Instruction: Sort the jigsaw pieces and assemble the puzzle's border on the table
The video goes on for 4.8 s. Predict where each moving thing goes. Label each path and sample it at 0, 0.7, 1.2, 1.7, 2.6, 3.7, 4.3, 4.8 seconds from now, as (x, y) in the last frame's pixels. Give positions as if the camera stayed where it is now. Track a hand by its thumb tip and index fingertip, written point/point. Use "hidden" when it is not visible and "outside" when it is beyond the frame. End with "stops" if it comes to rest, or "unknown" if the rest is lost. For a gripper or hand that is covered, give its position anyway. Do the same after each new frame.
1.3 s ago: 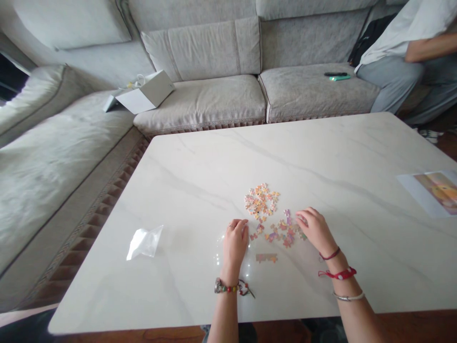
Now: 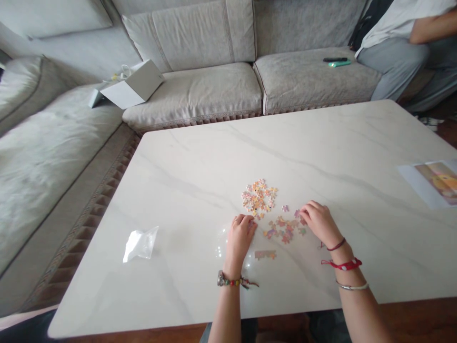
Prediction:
left hand: (254, 225)/(256, 222) (254, 228)/(253, 228) (252, 225)/(251, 225) (246, 226)/(248, 225) (271, 265)/(276, 258) (272, 261)/(276, 259) (245, 238)/(247, 231) (268, 252)/(272, 246)
right hand: (300, 212)/(301, 217) (292, 215)/(294, 220) (296, 216)/(290, 212) (285, 222)/(279, 223) (285, 252)/(284, 255) (299, 238)/(297, 239) (314, 217)/(310, 213) (304, 234)/(302, 230)

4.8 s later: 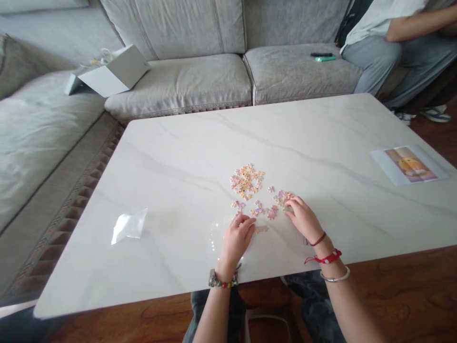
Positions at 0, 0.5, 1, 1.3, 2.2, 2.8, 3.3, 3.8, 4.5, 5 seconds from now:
greenish jigsaw corner piece: (286, 209) (273, 230) (271, 229) (270, 227) stops
purple-pink jigsaw piece: hidden hidden hidden hidden hidden hidden hidden (273, 214) (280, 214) (283, 215)
left hand: (253, 227)/(258, 222) (261, 240)/(267, 232) (267, 241)/(271, 230) (267, 245)/(271, 230) (256, 233)/(261, 223) (262, 232)/(267, 226) (230, 218)/(233, 212) (237, 219)/(238, 216) stops
right hand: (287, 211)/(285, 209) (275, 232)/(271, 230) (272, 230)/(269, 232) (276, 233)/(268, 229) (298, 206)/(295, 198) (296, 211)/(293, 208) (277, 216)/(275, 215) (275, 217)/(274, 214) (282, 218)/(278, 213) (278, 215)/(274, 213)

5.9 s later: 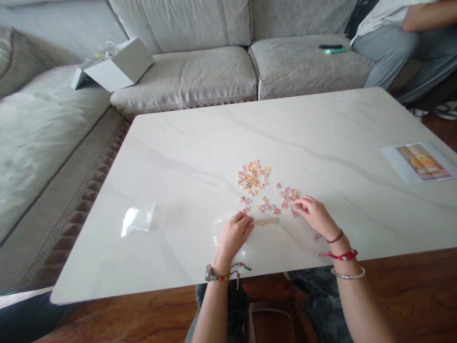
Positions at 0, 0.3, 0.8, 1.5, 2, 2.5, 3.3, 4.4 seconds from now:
pale orange jigsaw piece: hidden hidden hidden (294, 203) (293, 201) (273, 205) (276, 213) (278, 221)
left hand: (252, 225)/(254, 223) (252, 224)/(254, 222) (253, 224)/(257, 220) (252, 222)/(254, 219) (250, 221)/(252, 217) (253, 221)/(255, 217) (269, 230)/(275, 224) (273, 234)/(277, 227)
right hand: (297, 209)/(294, 208) (300, 206)/(294, 200) (292, 207)/(290, 210) (294, 204)/(296, 204) (297, 204)/(294, 206) (273, 209)/(272, 208) (283, 220)/(277, 212) (278, 221)/(279, 226)

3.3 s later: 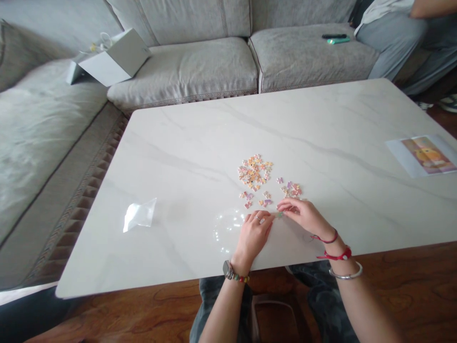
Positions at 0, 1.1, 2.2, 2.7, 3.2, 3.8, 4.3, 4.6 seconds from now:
orange-pink jigsaw piece: hidden hidden hidden (295, 209) (293, 209) (283, 216) (284, 219) (283, 220)
left hand: (271, 224)/(277, 218) (275, 228)/(280, 221) (274, 223)/(281, 214) (262, 218)/(268, 212) (258, 216)/(263, 211) (274, 226)/(281, 217) (275, 226)/(281, 217) (274, 222)/(280, 215)
right hand: (285, 214)/(279, 206) (280, 216)/(282, 220) (306, 206)/(306, 204) (295, 212)/(294, 210) (293, 213)/(291, 209) (284, 219)/(280, 218) (283, 217)/(282, 223) (305, 201)/(303, 198)

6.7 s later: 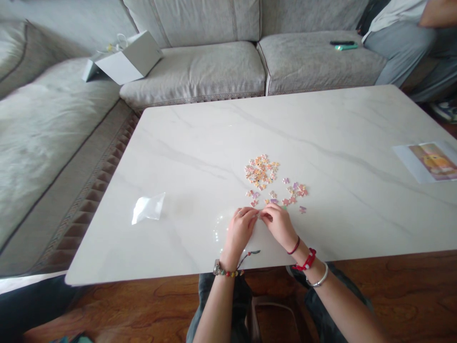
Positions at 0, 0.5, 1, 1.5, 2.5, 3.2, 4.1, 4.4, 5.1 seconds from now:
pink and tan jigsaw piece: hidden hidden hidden hidden hidden hidden (295, 187) (294, 189) (266, 212)
left hand: (255, 218)/(260, 214) (255, 215)/(261, 214) (255, 215)/(260, 214) (254, 214)/(258, 208) (250, 211)/(253, 204) (248, 206)/(250, 201) (245, 205)/(248, 201) (243, 205)/(247, 201) (244, 210)/(248, 206)
right hand: (264, 216)/(259, 220) (262, 219)/(257, 222) (263, 219)/(255, 221) (308, 203)/(305, 198) (304, 193)/(303, 182) (290, 193)/(285, 191) (295, 190)/(291, 187) (295, 195)/(293, 194) (265, 217)/(263, 213)

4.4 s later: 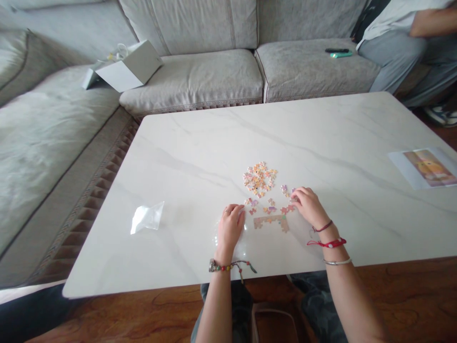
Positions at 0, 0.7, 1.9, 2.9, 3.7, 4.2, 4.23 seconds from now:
pink and tan jigsaw piece: (292, 197) (265, 221) (258, 231) stops
left hand: (242, 214)/(246, 209) (243, 219)/(247, 215) (251, 230)/(259, 225) (256, 229)/(260, 228) (246, 216)/(248, 211) (250, 212)/(252, 209) (250, 212)/(252, 209)
right hand: (293, 203)/(291, 202) (264, 226)/(262, 221) (262, 234)/(258, 230) (264, 235)/(259, 236) (298, 208)/(294, 201) (294, 204)/(292, 203) (294, 203)/(291, 203)

